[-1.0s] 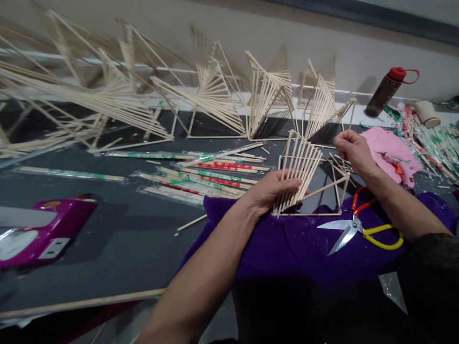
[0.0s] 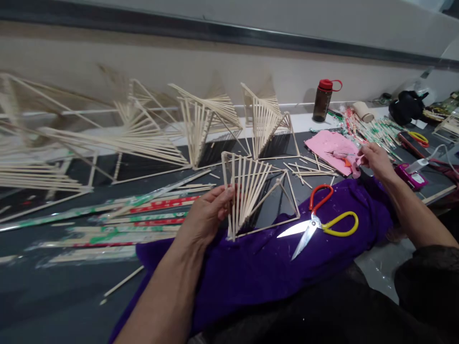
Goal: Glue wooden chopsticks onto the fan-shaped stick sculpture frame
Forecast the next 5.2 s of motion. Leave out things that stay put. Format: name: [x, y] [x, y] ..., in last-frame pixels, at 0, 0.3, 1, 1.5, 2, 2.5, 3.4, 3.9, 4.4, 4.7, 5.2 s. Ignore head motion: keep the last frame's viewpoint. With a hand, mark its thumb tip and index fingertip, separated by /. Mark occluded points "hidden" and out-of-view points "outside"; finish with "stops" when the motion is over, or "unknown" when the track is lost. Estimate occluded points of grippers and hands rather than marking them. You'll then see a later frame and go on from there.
pink hot glue gun: [348, 156] [348, 157] hidden hidden hidden hidden [333, 166] stops
wooden chopstick: hidden hidden [321, 159] [310, 154] [317, 150] [303, 152] [297, 142] [274, 174] [279, 172] [276, 175] [318, 143]
left hand: [241, 192]/[240, 191] [241, 191]/[238, 191] [244, 193]/[241, 193] [245, 193]/[243, 192] [247, 197]/[243, 195] [247, 197]/[246, 196] [246, 197]/[245, 196] [235, 196]/[251, 199] [240, 205]/[253, 199] [244, 206]/[253, 197] [247, 203]/[252, 197]
right hand: [358, 145]/[361, 154] [358, 159]/[358, 160] [332, 169]/[330, 170] [324, 169]/[325, 171] [316, 156]/[315, 155] [323, 169]/[327, 168] [320, 161]/[323, 166] [288, 152]/[286, 150] [275, 138]/[282, 137] [280, 136]/[286, 138] [338, 131]/[344, 137]

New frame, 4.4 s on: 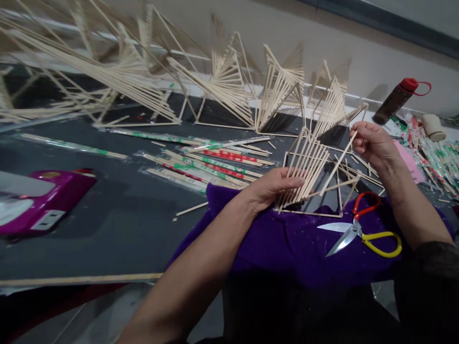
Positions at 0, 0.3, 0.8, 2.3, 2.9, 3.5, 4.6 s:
fan-shaped stick sculpture frame: [312, 175] [312, 174] [308, 174] [302, 175] [302, 174] [303, 174] [309, 175]
wooden chopstick: [339, 163] [329, 165] [381, 148] hidden hidden hidden hidden
wooden chopstick: hidden hidden hidden [372, 165] [372, 165] [367, 159] [373, 131]
right hand: [354, 129]/[355, 130] [350, 128]/[353, 132] [413, 143]/[414, 151] [373, 182]/[371, 182] [370, 166]/[365, 166] [368, 159]/[364, 156] [385, 109]/[387, 116]

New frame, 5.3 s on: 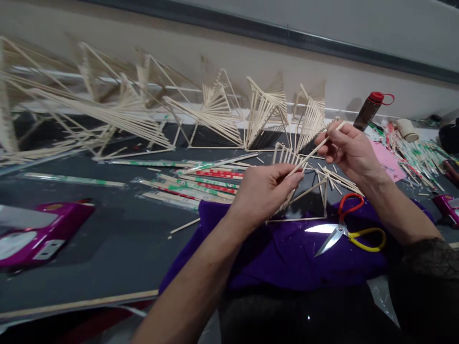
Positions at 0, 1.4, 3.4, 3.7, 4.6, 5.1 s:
fan-shaped stick sculpture frame: [300, 184] [300, 184] [293, 182] [288, 183] stops
pink hot glue gun: hidden [363, 181] hidden hidden [396, 166] [393, 166]
wooden chopstick: [319, 147] [330, 175] [349, 164] [382, 167] hidden hidden
left hand: [303, 175]/[302, 180] [290, 224]/[291, 233] [291, 202]/[289, 198] stops
right hand: [323, 128]/[328, 135] [360, 135]/[366, 129] [363, 155]/[368, 159] [379, 173]/[379, 177] [398, 171]/[401, 176] [398, 171]/[396, 173]

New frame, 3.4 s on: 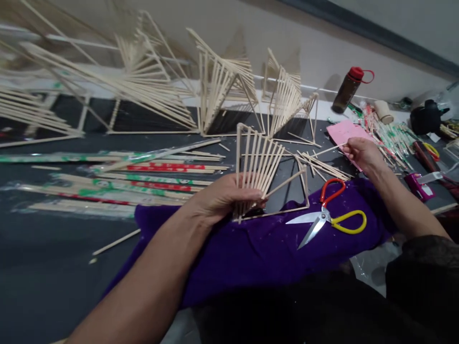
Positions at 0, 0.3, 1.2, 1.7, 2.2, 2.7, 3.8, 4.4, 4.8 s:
pink hot glue gun: hidden hidden [374, 150] [370, 150] [376, 146] [391, 138] [325, 182] [316, 182] hidden
wooden chopstick: [330, 149] [359, 151] hidden hidden hidden hidden hidden hidden hidden
left hand: [265, 197]/[262, 192] [267, 196]/[262, 192] [266, 200]/[261, 192] [267, 200]/[261, 192] [265, 200]/[260, 192] [267, 201]/[261, 195] [271, 197]/[268, 195] [274, 197]/[269, 194] [275, 196]/[268, 196]
right hand: [343, 140]/[348, 143] [359, 158]/[359, 161] [375, 154]/[378, 160] [376, 154]/[374, 157] [380, 158]/[380, 158] [386, 160]/[389, 154] [331, 211]/[339, 211] [322, 213]/[331, 207] unknown

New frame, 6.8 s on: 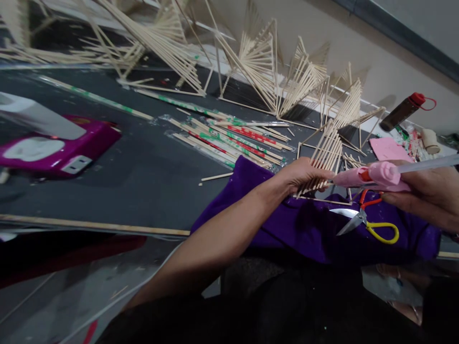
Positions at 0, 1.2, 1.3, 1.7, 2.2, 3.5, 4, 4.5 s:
pink hot glue gun: [372, 177] [357, 185] [355, 191] [364, 221] [389, 218] [372, 212] [372, 212] [383, 209]
right hand: [386, 193]/[362, 182] [376, 202]/[358, 188] [374, 208]/[352, 188] [381, 241]/[362, 209] [395, 239]/[384, 210] [375, 226]/[374, 205] [375, 224]/[374, 204] [381, 227]/[382, 205]

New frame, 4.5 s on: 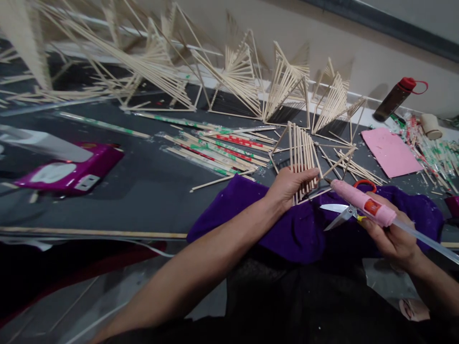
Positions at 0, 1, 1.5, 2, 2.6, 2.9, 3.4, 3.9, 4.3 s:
fan-shaped stick sculpture frame: [305, 162] [305, 162] [304, 164] [304, 164] [309, 163] [307, 158] [301, 160] [293, 158] [282, 163]
pink hot glue gun: [364, 203] [356, 201] [373, 200] [405, 184] [441, 166] [421, 165] [368, 147] [361, 151] [366, 151]
left hand: [322, 172]/[316, 175] [321, 176]/[317, 173] [320, 175]/[316, 174] [319, 175]/[315, 174] [312, 158]/[308, 154] [308, 159]/[307, 155] [302, 163]/[298, 158] [295, 162]/[288, 158] [283, 162]/[277, 157]

